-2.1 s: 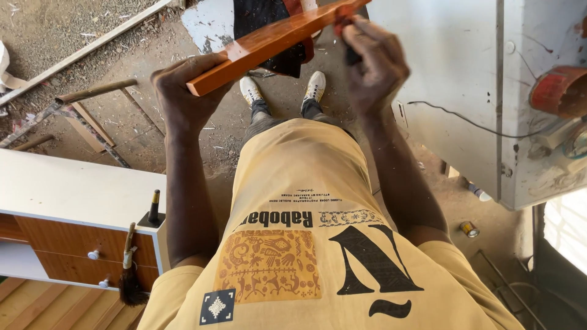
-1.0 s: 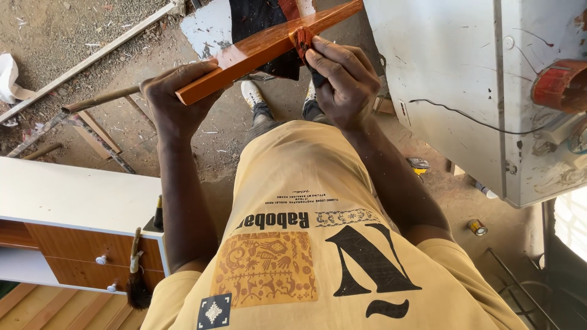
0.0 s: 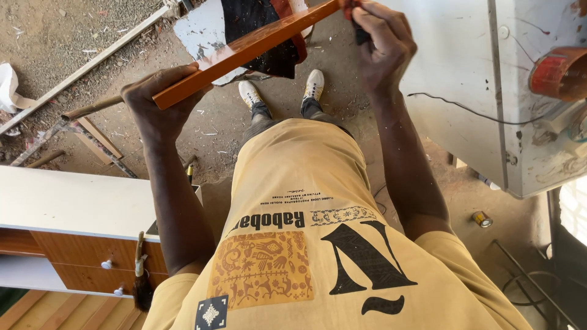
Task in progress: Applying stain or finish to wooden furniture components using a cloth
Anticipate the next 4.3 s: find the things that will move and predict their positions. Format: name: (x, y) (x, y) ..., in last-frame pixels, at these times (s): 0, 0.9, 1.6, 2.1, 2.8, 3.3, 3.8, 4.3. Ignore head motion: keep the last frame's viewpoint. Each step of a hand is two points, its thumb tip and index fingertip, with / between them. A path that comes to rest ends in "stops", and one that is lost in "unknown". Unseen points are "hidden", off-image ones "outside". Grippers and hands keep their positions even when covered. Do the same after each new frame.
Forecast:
orange-stained wooden panel: (248, 51) (227, 50) (237, 20) (234, 34) (203, 61) (175, 62) (197, 54) (209, 59)
stain-soaked cloth pad: (351, 11) (357, 39) (327, 69) (345, 53) (312, 81) (246, 84) (246, 78) (262, 79)
left hand: (212, 85)/(194, 69) (189, 89)/(169, 72) (209, 50)/(187, 47) (166, 90)/(147, 82) (140, 108)/(129, 85) (138, 97)/(136, 79) (164, 85)/(159, 67) (173, 91)/(130, 54)
right hand: (357, 23)/(356, 11) (360, 44)/(367, 34) (338, 66)/(334, 59) (342, 18)/outside (287, 39)/(290, 32) (220, 47)/(213, 31) (229, 44)/(217, 30) (245, 50)/(233, 35)

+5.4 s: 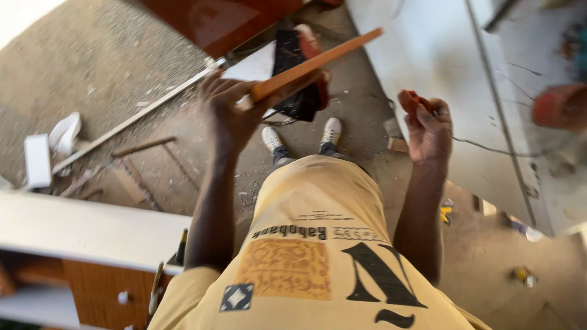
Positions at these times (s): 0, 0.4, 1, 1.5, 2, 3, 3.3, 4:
orange-stained wooden panel: (307, 70) (321, 79) (322, 78) (318, 78) (318, 79) (336, 77) (324, 89) (312, 91)
stain-soaked cloth pad: (411, 103) (512, 105) outside outside outside (395, 92) (316, 118) (299, 120)
left hand: (277, 95)/(263, 85) (278, 99)/(262, 95) (284, 101)/(265, 92) (278, 104)/(260, 98) (279, 105)/(259, 100) (299, 109)/(290, 101) (295, 114)/(292, 109) (287, 113)/(287, 112)
right hand: (417, 105)/(428, 103) (511, 114)/(527, 111) outside outside outside (401, 100)/(417, 93) (322, 125)/(335, 120) (311, 129)/(315, 125)

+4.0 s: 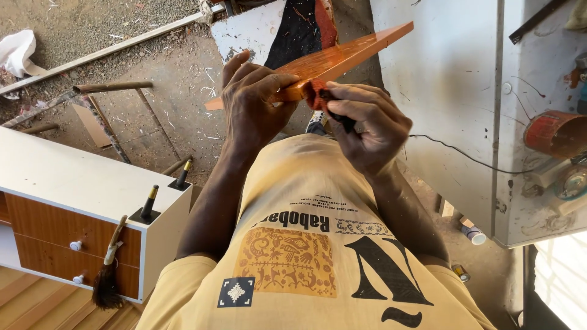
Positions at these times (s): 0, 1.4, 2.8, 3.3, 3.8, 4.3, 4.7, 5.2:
orange-stained wooden panel: (330, 64) (332, 64) (330, 56) stops
stain-soaked cloth pad: (316, 93) (320, 91) (306, 93) (323, 80) (339, 72) (356, 53) (330, 70) (361, 52)
left hand: (296, 83)/(297, 82) (300, 83)/(296, 79) (285, 80)/(290, 74) (294, 78)/(293, 76) (290, 80)/(293, 74) (285, 76)/(282, 73) stops
right hand: (327, 107)/(333, 104) (326, 103)/(329, 106) (317, 108)/(318, 111) (329, 94)/(330, 95) (337, 84)/(341, 84) (356, 67)/(359, 66) (336, 82)/(336, 83) (366, 62)/(363, 63)

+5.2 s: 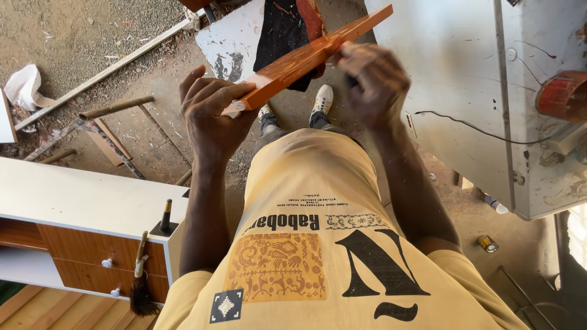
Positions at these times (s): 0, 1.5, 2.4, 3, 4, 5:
orange-stained wooden panel: (305, 59) (311, 62) (312, 56) (310, 60) (312, 63) (317, 66)
stain-soaked cloth pad: (336, 50) (362, 48) (390, 31) (388, 30) (384, 36) (387, 41)
right hand: (343, 59)/(340, 61) (376, 36)/(377, 33) (395, 39)/(396, 30) (393, 35)/(392, 24) (395, 38)/(388, 34) (397, 42)/(392, 35)

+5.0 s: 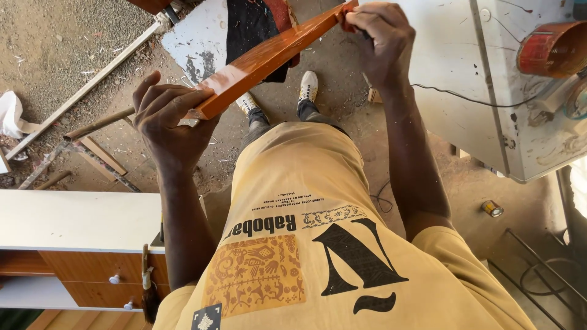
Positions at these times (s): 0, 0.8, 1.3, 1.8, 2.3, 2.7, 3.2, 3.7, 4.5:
orange-stained wooden panel: (273, 57) (274, 55) (268, 57) (265, 61) (261, 64) (264, 58) (265, 55) (257, 56) (255, 48)
stain-soaked cloth pad: (347, 19) (292, 51) (237, 107) (237, 106) (257, 94) (251, 95) (258, 85) (300, 41) (528, 37)
left hand: (221, 95)/(210, 94) (226, 92)/(220, 91) (224, 91)/(223, 91) (218, 94)/(225, 94) (214, 97)/(224, 96) (217, 95)/(219, 95) (221, 94)/(213, 95) (216, 95)/(202, 94) (208, 88)/(189, 82)
right hand: (358, 19)/(351, 12) (303, 61)/(296, 57) (259, 115)/(248, 115) (253, 115)/(246, 112) (268, 97)/(259, 90) (265, 99)/(262, 95) (272, 91)/(266, 86) (304, 53)/(305, 42) (532, 45)/(542, 35)

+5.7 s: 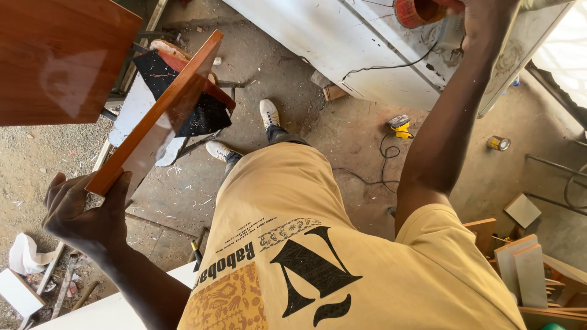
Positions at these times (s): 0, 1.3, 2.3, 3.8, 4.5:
orange-stained wooden panel: (160, 117) (149, 118) (145, 122) (144, 129) (146, 127)
stain-soaked cloth pad: (449, 5) (181, 123) (139, 144) (175, 82) (163, 98)
left hand: (126, 167)/(105, 177) (130, 165)/(116, 170) (128, 166)/(123, 168) (131, 167)/(117, 175) (131, 168)/(119, 175)
right hand: outside (194, 122)/(195, 113) (152, 143)/(146, 145) (181, 91)/(179, 87) (181, 107)/(171, 110)

